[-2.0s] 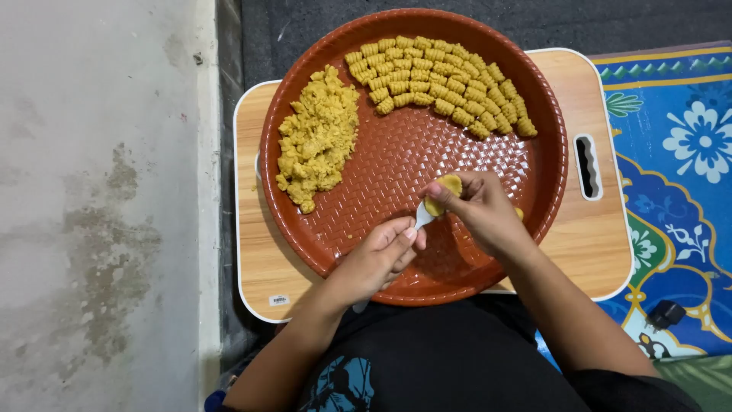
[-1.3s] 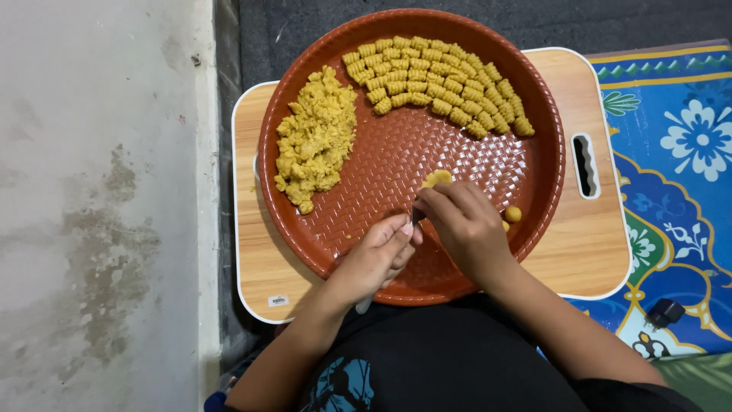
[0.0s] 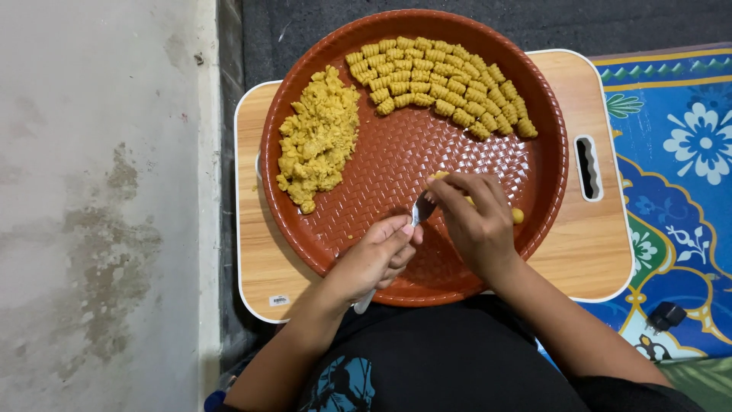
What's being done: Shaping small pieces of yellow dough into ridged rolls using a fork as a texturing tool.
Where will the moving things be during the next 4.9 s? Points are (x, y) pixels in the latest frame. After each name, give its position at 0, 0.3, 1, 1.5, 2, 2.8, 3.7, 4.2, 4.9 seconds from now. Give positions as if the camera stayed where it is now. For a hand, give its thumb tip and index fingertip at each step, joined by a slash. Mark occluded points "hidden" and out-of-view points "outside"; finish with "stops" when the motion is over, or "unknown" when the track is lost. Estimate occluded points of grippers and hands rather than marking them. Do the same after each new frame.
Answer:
metal fork: (404, 237) (404, 238) (405, 238) (406, 238) (406, 238) (389, 235) (371, 244) (389, 241) (389, 241)
small yellow dough piece: (438, 180) (438, 176) (434, 178) (437, 178) (443, 168) (479, 164) (457, 171) hidden hidden
left hand: (407, 226)/(419, 239) (406, 227)/(417, 239) (406, 229)/(419, 242) (406, 230)/(418, 242) (407, 232)/(420, 245) (391, 229)/(404, 241) (380, 252)/(368, 254) (413, 226)/(453, 213) (403, 162)/(460, 157)
right hand: (436, 183)/(430, 184) (441, 176)/(431, 182) (436, 178)/(437, 170) (427, 187)/(436, 164) (444, 171)/(432, 177) (460, 175)/(474, 139) (464, 170)/(447, 159) (388, 239)/(375, 150) (377, 261)/(364, 184)

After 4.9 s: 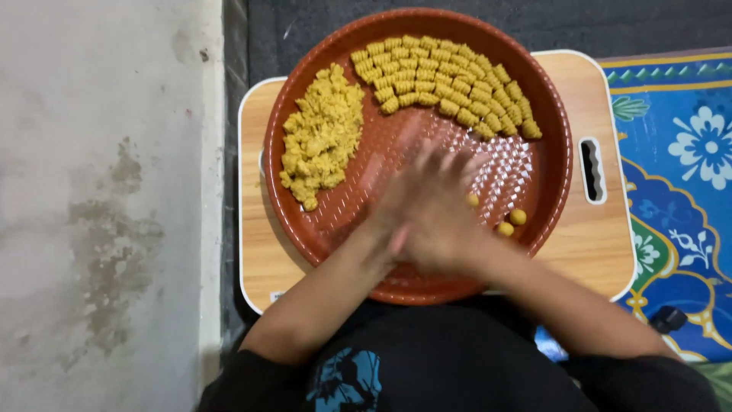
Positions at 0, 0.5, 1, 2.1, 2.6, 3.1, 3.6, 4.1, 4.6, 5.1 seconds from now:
metal fork: (392, 231) (392, 231) (392, 231) (392, 231) (392, 231) (371, 220) (330, 211) (338, 214) (373, 215) (383, 217)
small yellow dough piece: hidden hidden hidden (432, 182) (428, 171) (409, 146) (393, 126) (377, 101) (403, 179) (413, 186)
left hand: (408, 154)/(465, 151) (473, 214)/(495, 181) (412, 198)/(428, 171) (432, 186)/(424, 167) (424, 179)/(426, 171) (386, 221)/(382, 225) (334, 202)/(342, 208) (343, 200)/(360, 199) (380, 202)/(394, 209) (389, 208)/(403, 216)
right hand: (379, 252)/(368, 175) (381, 297)/(379, 221) (411, 219)/(406, 114) (435, 184)/(432, 170) (441, 172)/(432, 175) (456, 176)/(444, 162) (367, 150)/(372, 146) (374, 112)/(357, 93) (404, 181)/(406, 176) (415, 189)/(416, 181)

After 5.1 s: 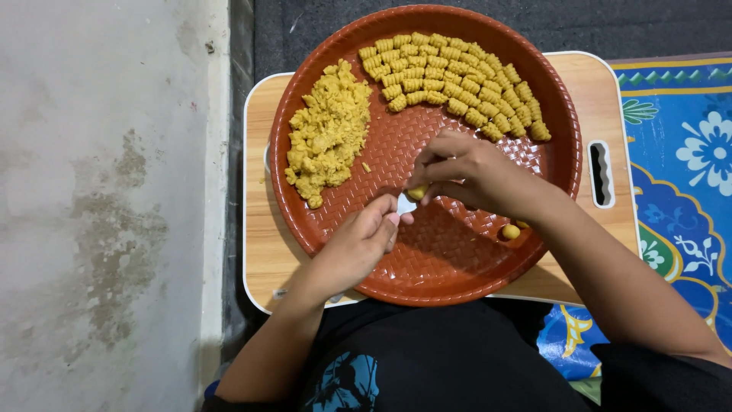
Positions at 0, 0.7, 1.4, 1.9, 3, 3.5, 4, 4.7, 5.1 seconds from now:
metal fork: (387, 223) (399, 219) (404, 220) (406, 221) (407, 223) (406, 225) (406, 232) (396, 222) (398, 224)
small yellow dough piece: (416, 192) (428, 173) (437, 172) (440, 174) (441, 172) (437, 180) (445, 195) (428, 170) (429, 169)
left hand: (393, 214)/(407, 223) (404, 213)/(415, 208) (406, 214)/(420, 211) (410, 217)/(423, 218) (410, 219)/(427, 216) (408, 220)/(423, 221) (407, 229)/(424, 239) (402, 217)/(415, 221) (401, 217)/(416, 221)
right hand: (419, 195)/(420, 188) (409, 192)/(415, 162) (423, 171)/(420, 164) (434, 159)/(428, 169) (421, 180)/(422, 167) (438, 162)/(430, 169) (447, 219)/(434, 190) (414, 199)/(414, 186) (421, 184)/(418, 178)

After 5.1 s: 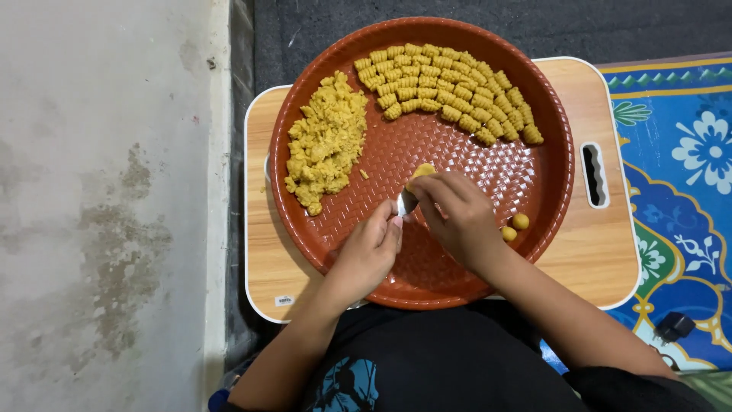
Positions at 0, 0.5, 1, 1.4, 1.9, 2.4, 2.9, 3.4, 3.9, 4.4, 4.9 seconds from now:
metal fork: (392, 228) (393, 227) (394, 228) (395, 228) (393, 229) (394, 230) (379, 234) (375, 237) (374, 238) (375, 240) (399, 236)
small yellow dough piece: (422, 174) (423, 177) (423, 172) (426, 168) (415, 181) (413, 184) (540, 114) (535, 134) (524, 137) (521, 138) (524, 143)
small yellow dough piece: hidden hidden hidden hidden hidden hidden (472, 204) (472, 204) (472, 204) (472, 204) (455, 198)
left hand: (395, 221)/(410, 225) (399, 220)/(414, 226) (399, 220)/(414, 226) (398, 220)/(413, 226) (395, 222)/(412, 227) (397, 225)/(411, 234) (387, 232)/(396, 235) (380, 231)/(390, 236) (379, 235)/(386, 238) (381, 238)/(387, 242) (402, 234)/(416, 237)
right hand: (414, 188)/(411, 183) (423, 188)/(414, 193) (423, 179)/(413, 181) (425, 176)/(418, 176) (429, 180)/(423, 178) (420, 190)/(421, 177) (530, 127)/(540, 115) (528, 137)/(534, 132) (518, 145)/(528, 131) (515, 144)/(521, 136) (450, 210)/(447, 192)

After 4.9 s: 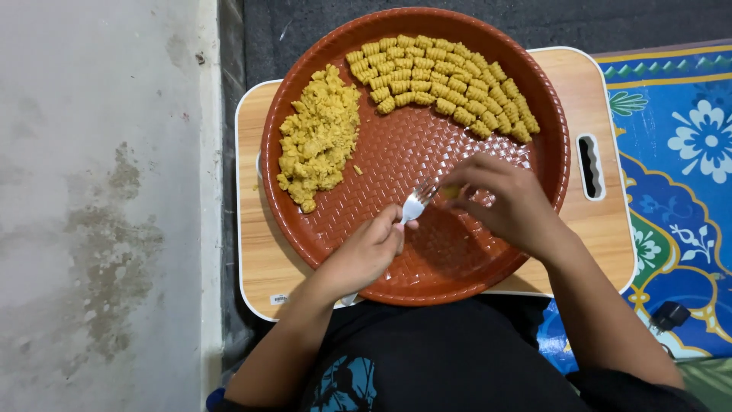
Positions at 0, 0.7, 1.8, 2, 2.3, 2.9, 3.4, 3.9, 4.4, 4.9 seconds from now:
small yellow dough piece: (451, 192) (431, 201) (435, 180) (440, 179) (437, 183) (439, 185) (438, 187) (440, 180) (444, 183) (443, 188)
left hand: (397, 229)/(412, 232) (403, 228)/(421, 233) (405, 225)/(421, 214) (409, 225)/(425, 220) (409, 226)/(425, 222) (411, 226)/(427, 223) (410, 228)/(427, 226) (407, 227)/(426, 224) (412, 228)/(430, 224) (413, 229)/(430, 227)
right hand: (446, 204)/(442, 186) (432, 206)/(431, 200) (417, 194)/(419, 177) (421, 184)/(421, 176) (426, 178)/(423, 176) (433, 169)/(426, 179) (440, 164)/(428, 179) (420, 195)/(420, 179) (426, 186)/(424, 180) (439, 169)/(432, 188)

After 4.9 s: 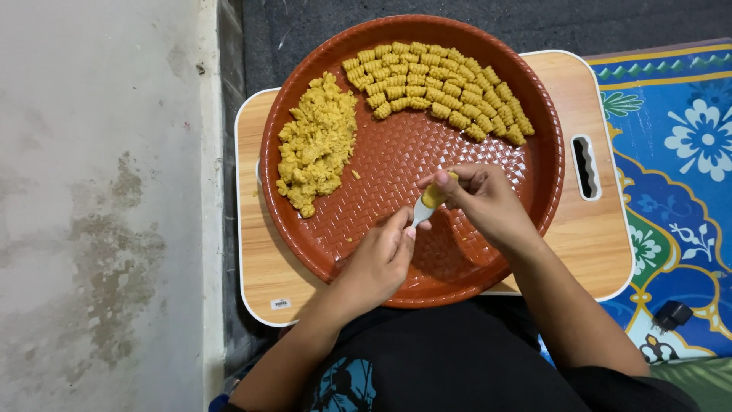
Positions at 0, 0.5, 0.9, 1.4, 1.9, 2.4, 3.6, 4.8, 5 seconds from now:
metal fork: (406, 233) (399, 227) (397, 231) (398, 231) (396, 228) (394, 230) (367, 233) (380, 237) (392, 233)
small yellow dough piece: (438, 191) (430, 178) (427, 181) (427, 177) (425, 169) (419, 182) (513, 126) (493, 139) (493, 139)
small yellow dough ball: hidden (512, 216) (512, 216) (512, 216) (512, 216) (512, 216) (512, 216) (512, 197) (450, 199)
left hand: (410, 231)/(427, 229) (404, 227)/(418, 224) (401, 227)/(416, 228) (401, 227)/(416, 229) (399, 226)/(413, 224) (397, 227)/(414, 225) (373, 232)/(386, 229) (386, 230)/(402, 229) (398, 229)/(417, 232)
right hand: (435, 172)/(428, 191) (417, 201)/(429, 185) (427, 187)/(425, 183) (426, 186)/(416, 190) (429, 177)/(420, 177) (430, 182)/(421, 186) (511, 134)/(516, 120) (512, 205)/(503, 206) (449, 209)/(444, 190)

